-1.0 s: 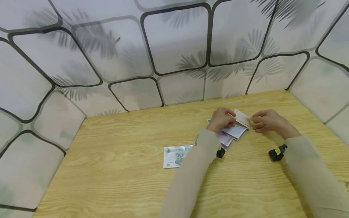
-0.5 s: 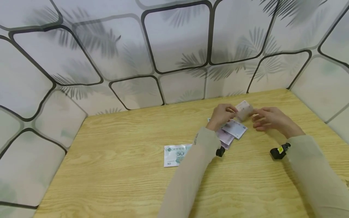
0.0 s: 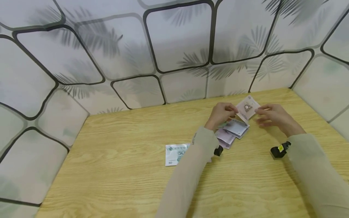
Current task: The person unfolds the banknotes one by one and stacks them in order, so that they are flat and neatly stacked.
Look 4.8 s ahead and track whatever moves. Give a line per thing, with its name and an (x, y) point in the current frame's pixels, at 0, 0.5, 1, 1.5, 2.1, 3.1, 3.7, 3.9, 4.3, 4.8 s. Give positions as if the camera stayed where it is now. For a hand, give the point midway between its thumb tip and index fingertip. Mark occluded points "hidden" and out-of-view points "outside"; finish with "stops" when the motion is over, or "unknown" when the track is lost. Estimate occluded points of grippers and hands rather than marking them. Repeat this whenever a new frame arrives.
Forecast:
pale pink 20 banknote: (246, 110) (235, 103) (243, 110) (240, 109) (229, 110) (214, 115) (205, 120) (204, 120) (201, 121) (198, 125)
left hand: (236, 113) (235, 111) (230, 110) (219, 107) (209, 108) (193, 112) (185, 116) (183, 116) (180, 117) (177, 121)
right hand: (256, 110) (258, 106) (256, 106) (254, 106) (246, 108) (231, 114) (224, 119) (223, 119) (217, 114) (214, 119)

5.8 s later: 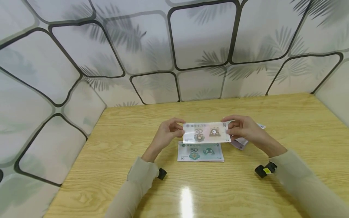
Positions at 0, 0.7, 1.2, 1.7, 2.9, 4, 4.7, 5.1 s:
pale pink 20 banknote: (207, 133) (204, 137) (202, 140) (200, 144) (200, 150) (190, 152) stops
left hand: (185, 127) (183, 130) (182, 132) (180, 135) (181, 142) (195, 131) (212, 125) (225, 123)
right hand: (224, 126) (221, 130) (219, 133) (217, 136) (216, 141) (248, 120) (264, 119) (267, 124)

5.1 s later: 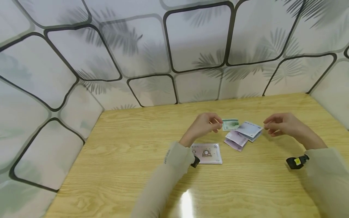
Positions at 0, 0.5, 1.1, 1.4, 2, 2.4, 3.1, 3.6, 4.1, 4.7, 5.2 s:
blue 10 banknote: (249, 130) (249, 130) (249, 130) (252, 131) (255, 130) (255, 130) (251, 123) (247, 123) (244, 125) (236, 123) (232, 121)
left hand: (222, 124) (235, 124) (246, 123) (248, 124) (250, 129) (250, 129) (242, 119) (235, 116) (227, 112) (221, 114) (214, 114)
right hand: (264, 125) (265, 128) (263, 129) (261, 128) (260, 129) (260, 129) (259, 128) (253, 124) (252, 125) (251, 121) (249, 118)

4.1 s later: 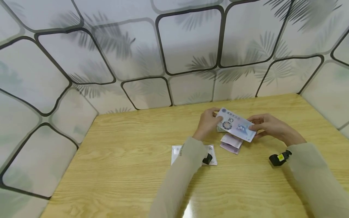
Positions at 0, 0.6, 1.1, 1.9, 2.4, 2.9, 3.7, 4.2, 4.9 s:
blue 10 banknote: (236, 125) (229, 124) (225, 122) (219, 123) (213, 125) (211, 126) (206, 128) (204, 131) (201, 135)
left hand: (221, 114) (215, 115) (209, 115) (202, 117) (196, 118) (193, 120) (188, 123) (186, 125) (182, 129)
right hand: (245, 125) (244, 122) (242, 118) (237, 119) (232, 121) (229, 121) (224, 123) (222, 125) (219, 129)

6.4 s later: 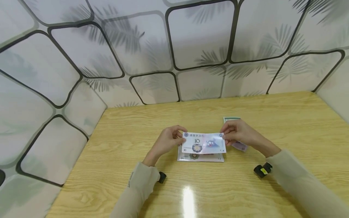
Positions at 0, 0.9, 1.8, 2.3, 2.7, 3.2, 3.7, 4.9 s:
blue 10 banknote: (204, 143) (201, 148) (214, 153) stops
left hand: (186, 136) (184, 141) (184, 138) (193, 132) (200, 131) (210, 132) (219, 132) (234, 137)
right hand: (221, 136) (217, 140) (226, 129) (235, 125) (241, 124) (248, 125) (252, 128) (254, 133)

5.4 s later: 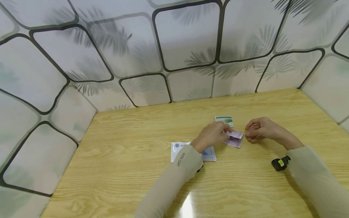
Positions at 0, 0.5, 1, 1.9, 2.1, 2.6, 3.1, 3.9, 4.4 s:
purple 5 banknote: (234, 139) (240, 132) (233, 129) (225, 127) (223, 127) (219, 126) (212, 127) (206, 129) (202, 133)
left hand: (229, 135) (223, 124) (215, 122) (206, 121) (204, 121) (200, 121) (193, 122) (187, 125) (183, 128)
right hand: (245, 133) (244, 132) (244, 130) (240, 127) (240, 126) (237, 124) (230, 125) (222, 125) (217, 127)

